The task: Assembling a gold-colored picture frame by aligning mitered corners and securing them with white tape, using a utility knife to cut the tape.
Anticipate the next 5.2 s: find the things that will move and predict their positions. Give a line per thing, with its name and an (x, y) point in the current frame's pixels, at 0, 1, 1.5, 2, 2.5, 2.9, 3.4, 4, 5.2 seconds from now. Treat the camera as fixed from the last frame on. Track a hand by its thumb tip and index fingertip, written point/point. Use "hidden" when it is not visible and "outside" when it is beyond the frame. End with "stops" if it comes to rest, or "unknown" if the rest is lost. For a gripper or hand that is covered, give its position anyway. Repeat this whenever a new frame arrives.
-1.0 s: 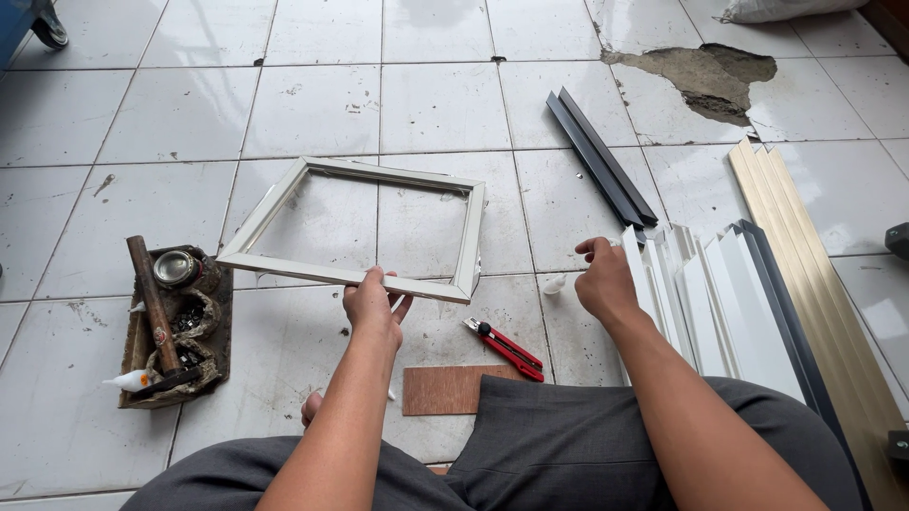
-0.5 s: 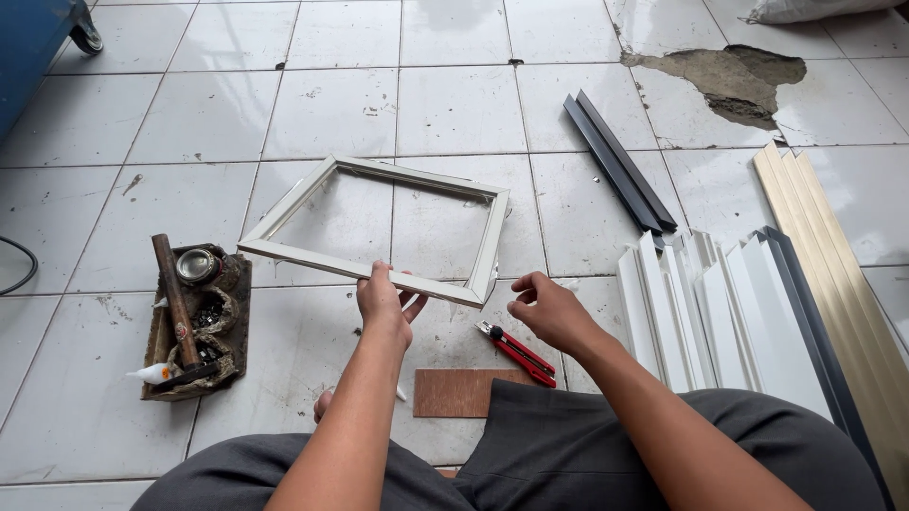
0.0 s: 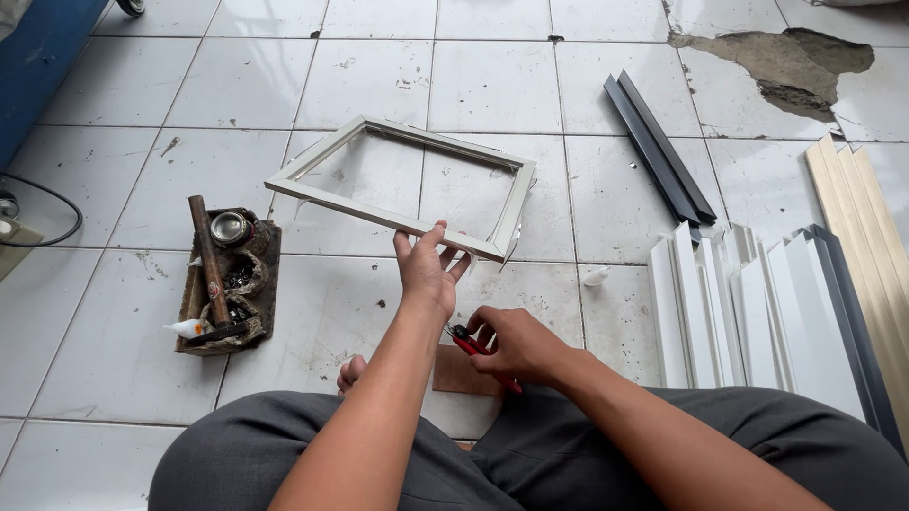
pale rectangular picture frame: (413, 187) (445, 186) (461, 185) (460, 183) (462, 177) (470, 184) (471, 179) (473, 179) (454, 191)
red utility knife: (480, 355) (464, 427) stops
small brown wooden board: (473, 372) (473, 372) (502, 291) (494, 285) (495, 284) (501, 291) (483, 292) (504, 293) (504, 293)
left hand: (439, 229)/(408, 225) (441, 241)/(422, 226) (447, 239)/(431, 223) (443, 230)/(429, 214) (441, 231)/(430, 217) (453, 245)/(442, 229) (514, 338)/(523, 292) (424, 234)/(442, 244) (477, 275)/(500, 311)
right hand: (476, 361)/(473, 333) (549, 280)/(541, 253) (528, 288)/(534, 258) (519, 283)/(515, 283) (531, 305)/(515, 279) (534, 233)/(518, 249) (542, 236)/(531, 247) (534, 233)/(530, 250) (517, 264)/(514, 275)

